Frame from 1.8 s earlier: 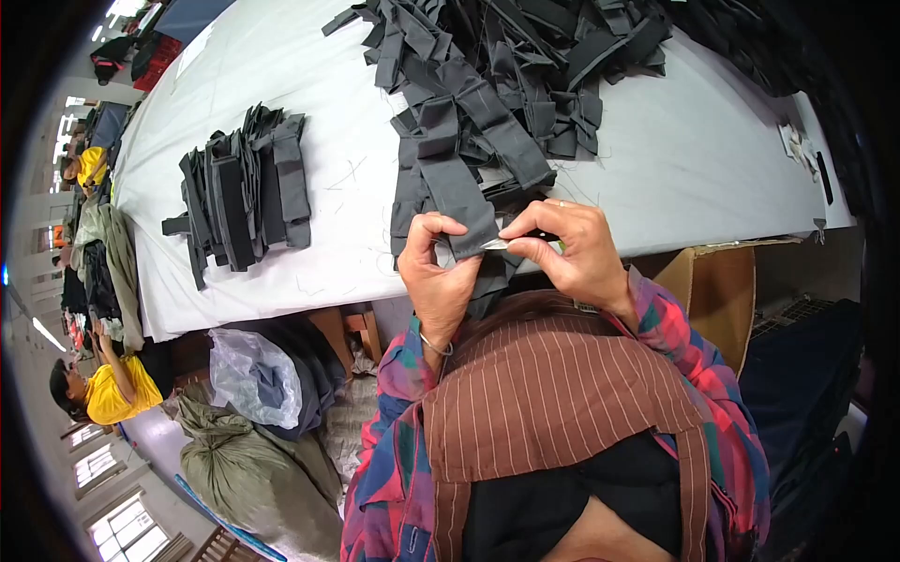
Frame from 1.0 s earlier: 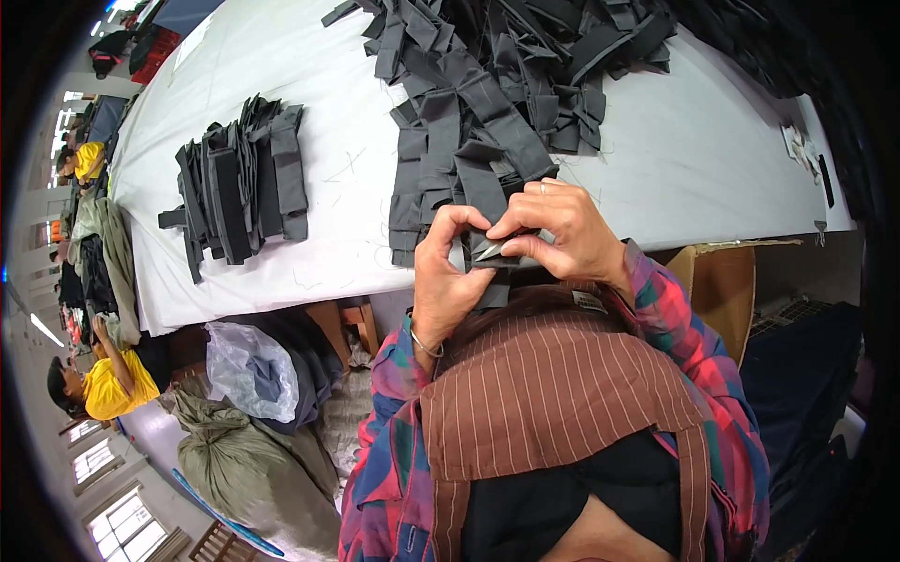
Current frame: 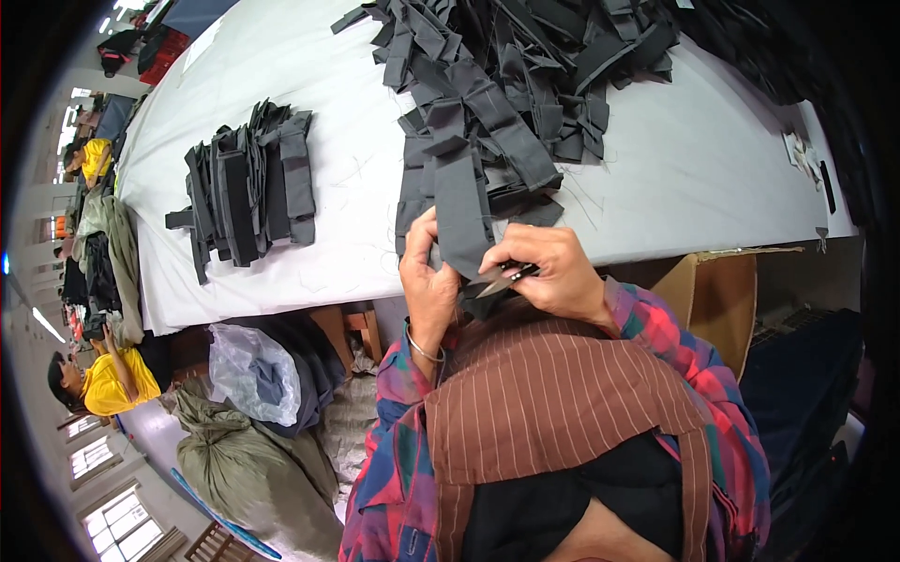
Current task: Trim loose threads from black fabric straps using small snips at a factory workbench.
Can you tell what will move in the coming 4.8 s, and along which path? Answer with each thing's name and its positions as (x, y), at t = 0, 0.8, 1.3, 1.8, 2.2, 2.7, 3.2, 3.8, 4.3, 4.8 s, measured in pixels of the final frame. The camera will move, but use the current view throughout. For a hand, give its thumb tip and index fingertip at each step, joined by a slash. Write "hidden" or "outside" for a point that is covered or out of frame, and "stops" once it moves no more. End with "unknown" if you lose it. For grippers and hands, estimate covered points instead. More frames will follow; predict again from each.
small thread snips with neon yellow ribbon: (510, 275) (532, 214) (496, 229) (521, 210) (519, 216) (540, 213) (532, 242) hidden hidden hidden
black fabric strap: (465, 232) (463, 227) (482, 222) (486, 222) (471, 217) (479, 232) (487, 238) stops
left hand: (459, 242)/(450, 221) (464, 242)/(460, 221) (487, 253)/(485, 232) (504, 268)/(503, 240) (471, 217)/(436, 171) (484, 211)/(460, 189) (492, 214)/(471, 197) (498, 217)/(475, 200) (497, 217)/(475, 197) (491, 219)/(467, 201)
right hand: (503, 275)/(493, 264) (518, 227)/(520, 207) (491, 237)/(495, 219) (496, 227)/(496, 182) (501, 250)/(483, 194) (532, 230)/(530, 196) (532, 247)/(529, 238) (534, 240)/(528, 239) (536, 241)/(531, 241) (526, 248)/(519, 234)

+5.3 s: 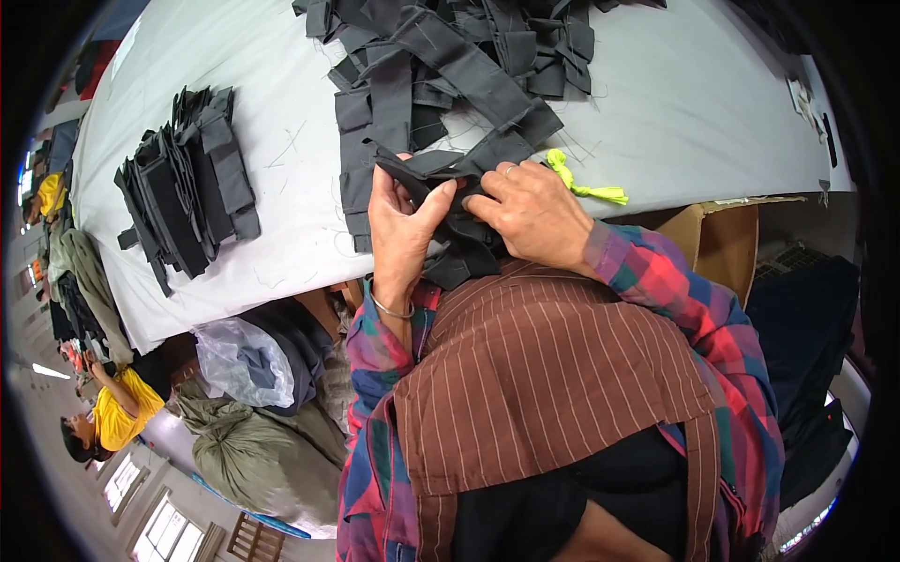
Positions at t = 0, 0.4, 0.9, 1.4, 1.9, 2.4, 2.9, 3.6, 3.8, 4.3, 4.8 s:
small thread snips with neon yellow ribbon: hidden hidden hidden (502, 218) (484, 228) (473, 220) (487, 224) (481, 211) (479, 207) (473, 196) (517, 231)
black fabric strap: (453, 205) (452, 204) (425, 205) (428, 202) (411, 201) (423, 200) (414, 199) (387, 206) (398, 202) (379, 204) (338, 224)
left hand: (452, 183)/(422, 159) (449, 185)/(419, 162) (430, 222)/(392, 187) (434, 211)/(387, 180) (420, 217)/(370, 183) (443, 227)/(389, 195) (426, 224)/(366, 188) (404, 229)/(343, 203) (417, 229)/(355, 204) (402, 232)/(336, 206) (344, 222)/(325, 169)
right hand: (494, 215)/(476, 204) (484, 215)/(488, 214) (493, 239)/(475, 217) (518, 226)/(509, 208) (490, 239)/(483, 214) (471, 230)/(455, 211) (494, 226)/(483, 218) (469, 228)/(441, 197) (466, 227)/(438, 194) (482, 215)/(433, 204) (512, 246)/(470, 207)

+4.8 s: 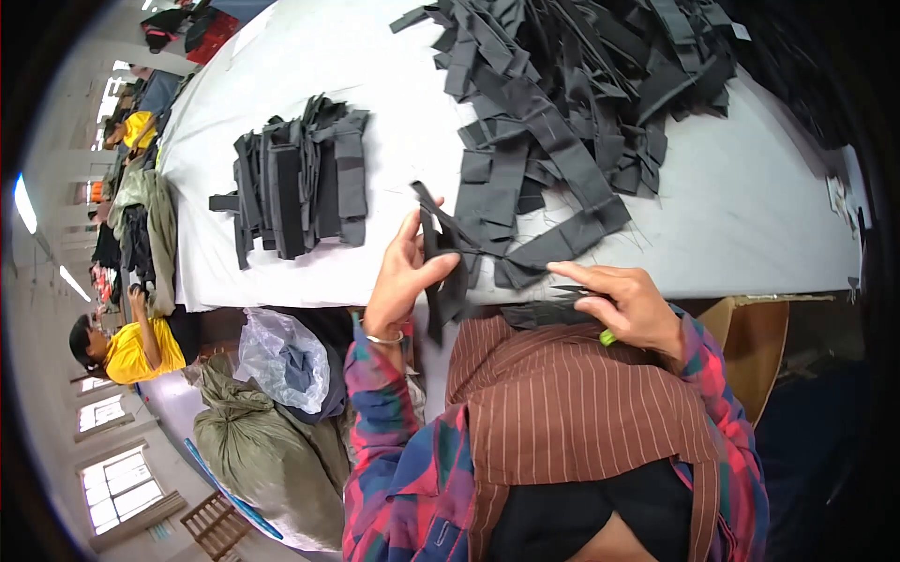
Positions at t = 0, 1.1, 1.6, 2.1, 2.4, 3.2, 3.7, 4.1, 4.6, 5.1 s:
small thread snips with neon yellow ribbon: (588, 294) (604, 279) (592, 268) (578, 270) (563, 257) (590, 238) (571, 251) (566, 250) stops
black fabric strap: (444, 256) (527, 262) (526, 267) (509, 264) (519, 276) (496, 266) (484, 225) (490, 226) (500, 224) (508, 227)
left hand: (452, 255)/(444, 208) (471, 285)/(480, 280) (516, 247)/(515, 218) (485, 230)/(523, 210) (480, 236)/(538, 219) (457, 236)/(522, 231) (519, 255)/(502, 206) (519, 267)/(512, 214) (521, 267)/(524, 220) (531, 273)/(534, 229)
right hand: (581, 306)/(557, 268) (578, 289)/(583, 276) (567, 274)/(563, 266) (564, 281)/(557, 256) (568, 263)/(562, 239) (567, 245)/(572, 250) (550, 260)/(545, 267) (562, 262)/(559, 237) (559, 264)/(558, 245) (561, 261)/(564, 241)

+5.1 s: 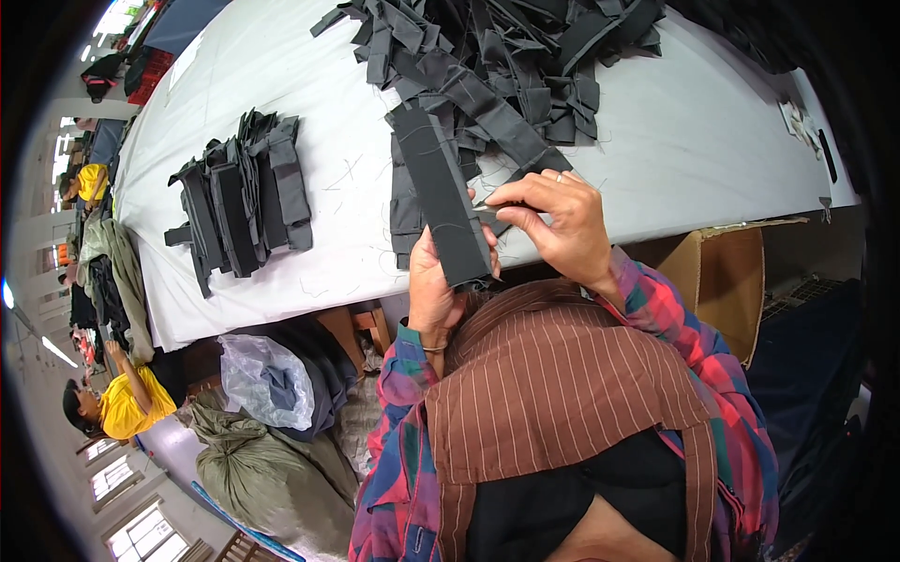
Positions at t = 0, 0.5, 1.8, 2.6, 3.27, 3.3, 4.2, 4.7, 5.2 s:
small thread snips with neon yellow ribbon: (499, 208) (557, 196) (522, 201) (513, 211) (516, 239) (517, 236) (517, 243) (532, 219) (517, 260)
black fabric strap: (442, 197) (446, 199) (480, 225) (470, 232) (475, 238) (474, 238) (477, 246) (453, 236) (464, 222)
left hand: (472, 237)/(470, 194) (476, 234)/(467, 204) (494, 252)/(497, 226) (465, 246)/(466, 225) (470, 250)/(473, 233) (470, 250)/(473, 233) (480, 260)/(484, 247) (439, 246)/(446, 226) (470, 250)/(476, 231)
right hand: (500, 219)/(498, 197) (526, 203)/(533, 209) (500, 209)/(503, 205) (509, 228)/(503, 197) (518, 254)/(506, 232) (520, 256)/(508, 235) (523, 257)/(515, 239) (524, 242)/(519, 222) (519, 260)/(499, 246)

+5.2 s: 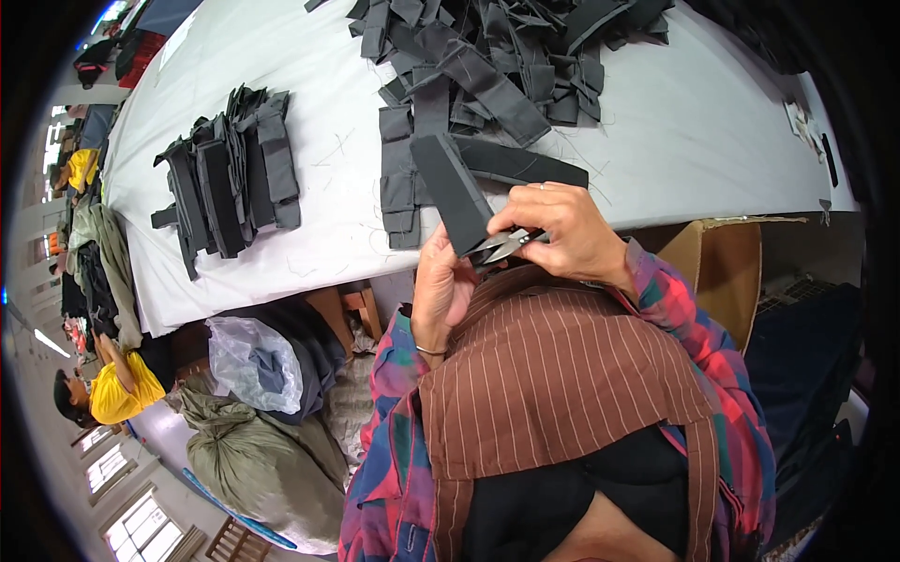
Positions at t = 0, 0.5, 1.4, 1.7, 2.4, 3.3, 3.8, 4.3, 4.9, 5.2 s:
small thread snips with neon yellow ribbon: (513, 242) (547, 250) (501, 228) (504, 209) (519, 238) (514, 239) (504, 251) (506, 240) (511, 160) (508, 138)
black fabric strap: (458, 201) (450, 199) (459, 180) (467, 184) (451, 186) (440, 187) (443, 190) (443, 197) (462, 234) (468, 228)
left hand: (464, 230)/(471, 211) (460, 219)/(459, 199) (487, 239)/(482, 206) (486, 243)/(493, 208) (468, 221)/(468, 203) (467, 218)/(465, 199) (474, 219)/(465, 204) (468, 221)/(469, 209) (450, 189)/(471, 159) (439, 176)/(456, 144)
right hand: (515, 242)/(495, 226) (541, 247)/(522, 238) (506, 229)/(476, 221) (493, 218)/(477, 208) (520, 247)/(508, 230) (515, 247)/(512, 233) (505, 259)/(505, 243) (511, 250)/(506, 233) (487, 181)/(482, 176) (511, 151)/(496, 124)

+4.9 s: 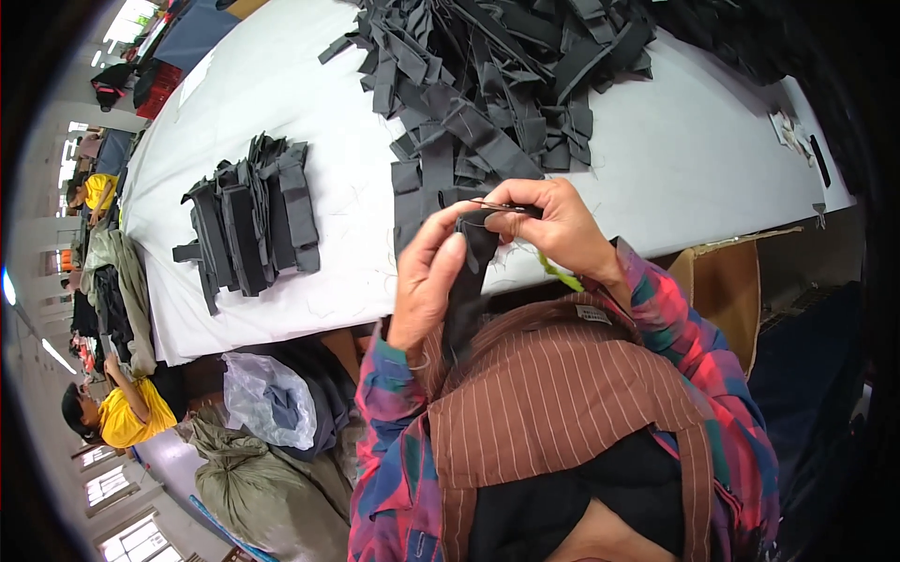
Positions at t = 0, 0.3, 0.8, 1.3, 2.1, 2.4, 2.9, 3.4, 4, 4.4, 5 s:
small thread snips with neon yellow ribbon: (509, 208) (506, 188) (486, 204) (477, 211) (493, 210) (474, 216) (506, 178) (512, 182) (507, 227) (492, 234) (481, 237)
left hand: (457, 235)/(475, 208) (448, 223)/(463, 194) (451, 230)/(467, 210) (450, 229)/(466, 213) (453, 229)/(468, 217) (461, 234)/(474, 222) (471, 245)/(474, 210) (450, 233)/(479, 222) (448, 229)/(470, 218) (433, 211)/(482, 222) (424, 224)/(484, 216)
right hand: (489, 227)/(484, 223) (509, 200)/(496, 176) (500, 208)/(491, 195) (480, 216)/(480, 203) (494, 216)/(492, 205) (487, 218)/(480, 206) (483, 188)/(486, 186) (488, 196)/(486, 180) (504, 236)/(499, 218) (498, 239)/(494, 222) (480, 238)/(474, 225)

